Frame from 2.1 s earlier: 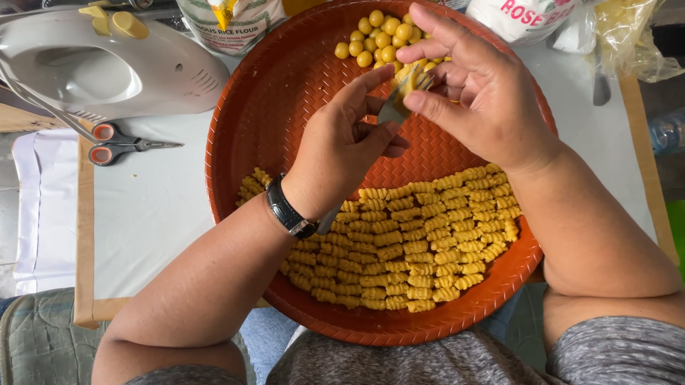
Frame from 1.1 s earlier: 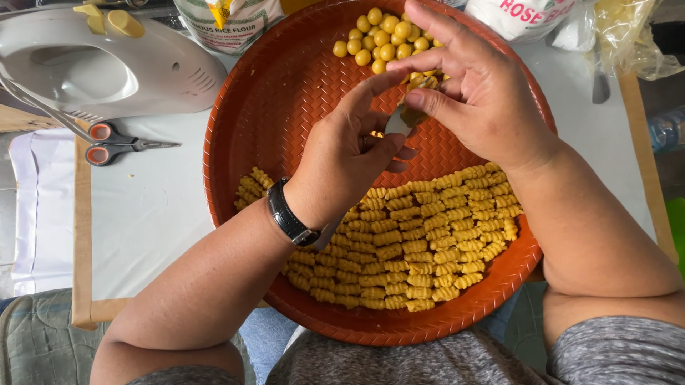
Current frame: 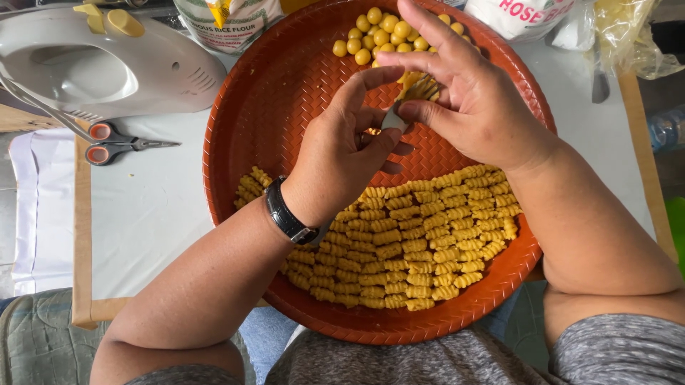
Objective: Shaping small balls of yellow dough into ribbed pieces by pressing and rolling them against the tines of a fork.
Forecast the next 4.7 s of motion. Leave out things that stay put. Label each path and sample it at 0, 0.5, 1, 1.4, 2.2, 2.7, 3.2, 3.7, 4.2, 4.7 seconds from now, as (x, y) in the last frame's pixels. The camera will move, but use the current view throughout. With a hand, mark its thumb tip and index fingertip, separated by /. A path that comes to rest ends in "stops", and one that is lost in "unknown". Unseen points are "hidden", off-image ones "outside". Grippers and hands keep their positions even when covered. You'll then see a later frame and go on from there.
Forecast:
left hand: (400, 130)/(398, 75) (396, 133)/(402, 74) (396, 127)/(399, 78) (395, 130)/(395, 76) (389, 122)/(386, 70) (395, 123)/(390, 70) (392, 118)/(386, 80) (388, 121)/(400, 97) (403, 112)/(409, 107) (393, 108)/(414, 102)
right hand: (404, 105)/(408, 7) (397, 108)/(415, 4) (406, 92)/outside (434, 70)/outside (423, 70)/(408, 27) (403, 94)/(396, 57) (411, 82)/(400, 37) (428, 95)/(405, 49) (410, 103)/(408, 69) (414, 86)/(407, 62)

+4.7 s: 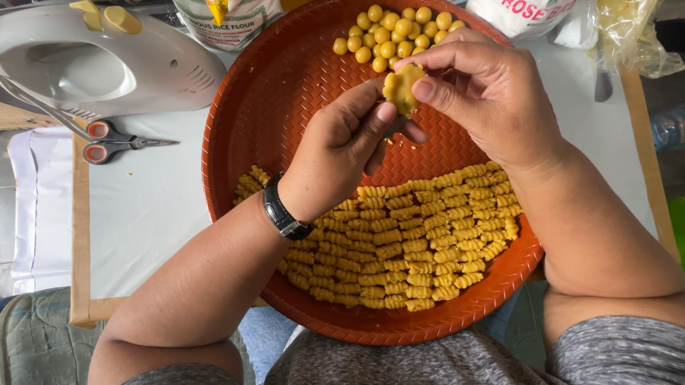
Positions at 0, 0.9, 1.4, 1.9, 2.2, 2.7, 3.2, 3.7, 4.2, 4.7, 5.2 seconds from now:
metal fork: (390, 124) (396, 120) (374, 112) (375, 119) (378, 119) (380, 130) (373, 115) (391, 123) (391, 120) (395, 122) (399, 123)
yellow dough piece: (404, 89) (410, 89) (390, 73) (395, 81) (393, 81) (398, 93) (382, 84) (408, 89) (413, 85) (418, 83) (421, 79)
left hand: (393, 107)/(415, 101) (401, 121)/(411, 126) (364, 77)/(399, 92) (375, 87)/(401, 74) (383, 87)/(411, 72) (383, 106)/(410, 115) (403, 125)/(392, 120) (403, 117)/(429, 125) (408, 132)/(424, 88) (407, 138)/(424, 83) (404, 141)/(421, 90)
right hand: (415, 84)/(408, 60) (414, 99)/(402, 25) (433, 59)/(418, 30) (406, 88)/(414, 58) (411, 86)/(413, 61) (394, 103)/(388, 86) (429, 57)/(428, 62) (412, 90)/(409, 50) (391, 117)/(401, 47) (397, 113)/(401, 39) (406, 109)/(417, 47)

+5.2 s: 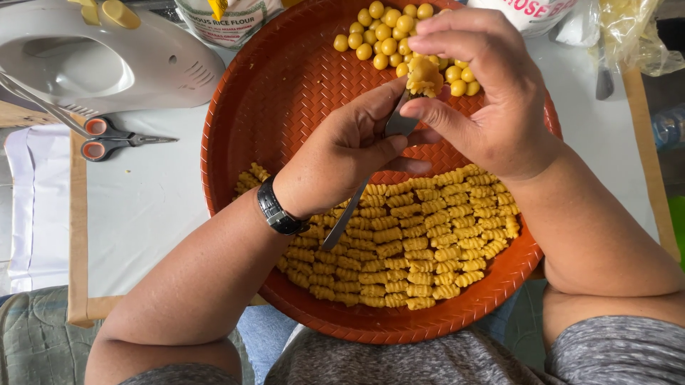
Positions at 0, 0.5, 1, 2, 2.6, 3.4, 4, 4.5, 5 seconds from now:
metal fork: (400, 121) (400, 123) (401, 126) (403, 128) (401, 127) (396, 122) (371, 102) (343, 71) (336, 65)
yellow dough piece: (424, 76) (416, 73) (416, 70) (417, 65) (422, 58) (426, 61) (435, 38) (373, 158) (338, 187)
left hand: (406, 139)/(423, 87) (409, 143)/(419, 66) (408, 146)/(419, 66) (408, 151)/(416, 71) (406, 150)/(411, 68) (402, 147)/(413, 66) (384, 116)/(385, 57) (358, 79)/(358, 64) (350, 70)/(355, 47)
right hand: (409, 106)/(420, 43) (411, 97)/(418, 68) (418, 80)/(419, 67) (436, 61)/(426, 47) (436, 66)/(424, 40) (426, 72)/(423, 39) (439, 48)/(435, 24) (392, 157)/(376, 148) (346, 184)/(342, 182)

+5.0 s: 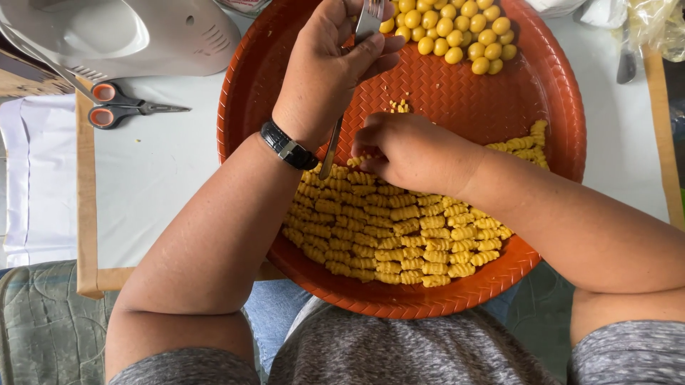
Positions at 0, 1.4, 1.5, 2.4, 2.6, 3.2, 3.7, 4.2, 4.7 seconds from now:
metal fork: (366, 29) (391, 51) (395, 66) (381, 61) (382, 59) (380, 55) (382, 54) (384, 51) (386, 49)
left hand: (381, 35)/(387, 10) (401, 66)/(408, 51) (406, 80)/(412, 41) (395, 74)/(389, 21) (393, 70)/(389, 18) (394, 67)/(396, 18) (396, 65)/(397, 16) (398, 62)/(401, 25) (396, 52)/(410, 38)
right hand: (364, 159)/(359, 158) (439, 67)/(430, 64) (470, 7)/(449, 4) (417, 98)/(403, 96) (447, 78)/(425, 75) (417, 129)/(406, 108) (399, 121)/(396, 122) (450, 47)/(436, 42) (471, 18)/(450, 9)

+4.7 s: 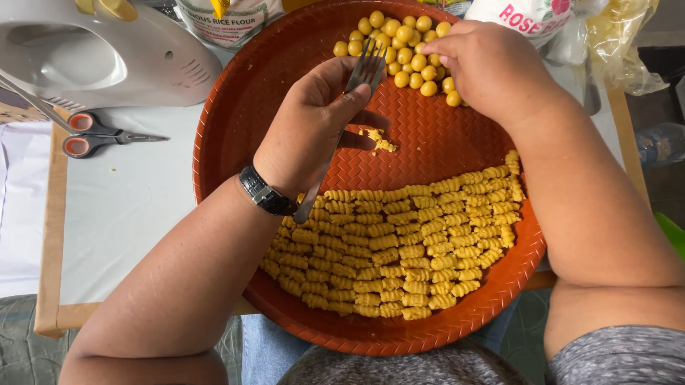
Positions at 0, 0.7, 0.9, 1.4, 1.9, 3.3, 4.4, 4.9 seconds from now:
metal fork: (360, 84) (367, 101) (375, 102) (374, 108) (375, 110) (368, 106) stops
yellow dough piece: hidden hidden hidden (395, 97) (394, 96) (390, 91) (386, 83) (387, 72)
left hand: (369, 88)/(383, 75) (379, 99)/(395, 82) (384, 104)/(402, 80) (388, 112)/(404, 85) (391, 115)/(408, 82) (388, 113)/(407, 76) (386, 109)/(403, 72) (382, 121)/(397, 86)
right hand: (444, 56)/(425, 48) (417, 47)/(402, 38) (427, 36)/(418, 12) (401, 95)/(393, 85) (407, 92)/(389, 86) (436, 67)/(379, 69) (427, 80)/(374, 72) (436, 82)/(366, 84)

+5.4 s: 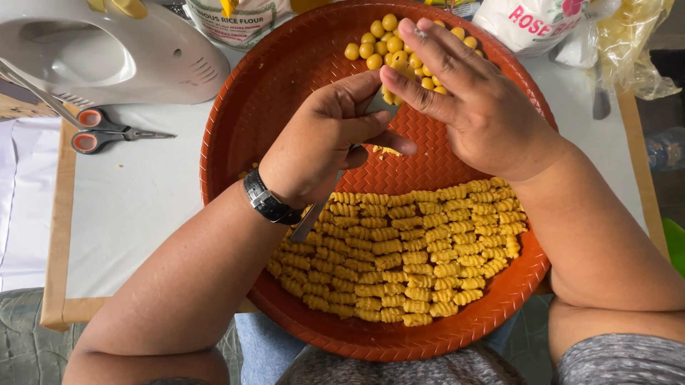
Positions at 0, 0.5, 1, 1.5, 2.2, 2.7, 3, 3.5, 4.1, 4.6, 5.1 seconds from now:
metal fork: (378, 107) (383, 107) (383, 108) (381, 107) (399, 129) (405, 129) (410, 130) stops
yellow dough piece: (395, 86) (400, 88) (404, 84) (398, 81) (421, 97) (428, 93) (432, 91) (432, 91) (434, 87) stops
left hand: (393, 119)/(414, 74) (396, 121)/(419, 70) (398, 122)/(422, 73) (397, 117)/(418, 70) (410, 151)/(438, 93) (415, 154)/(437, 77) (415, 149)/(438, 88) (415, 154)/(438, 82) (413, 152)/(429, 74) (416, 154)/(429, 72) (417, 155)/(434, 80)
right hand: (439, 85)/(384, 77) (440, 77)/(400, 68) (456, 64)/(410, 52) (439, 83)/(405, 74) (411, 138)/(420, 36) (408, 132)/(427, 27) (427, 102)/(447, 15) (421, 113)/(448, 17) (427, 108)/(437, 65) (423, 107)/(428, 70) (433, 91)/(432, 67)

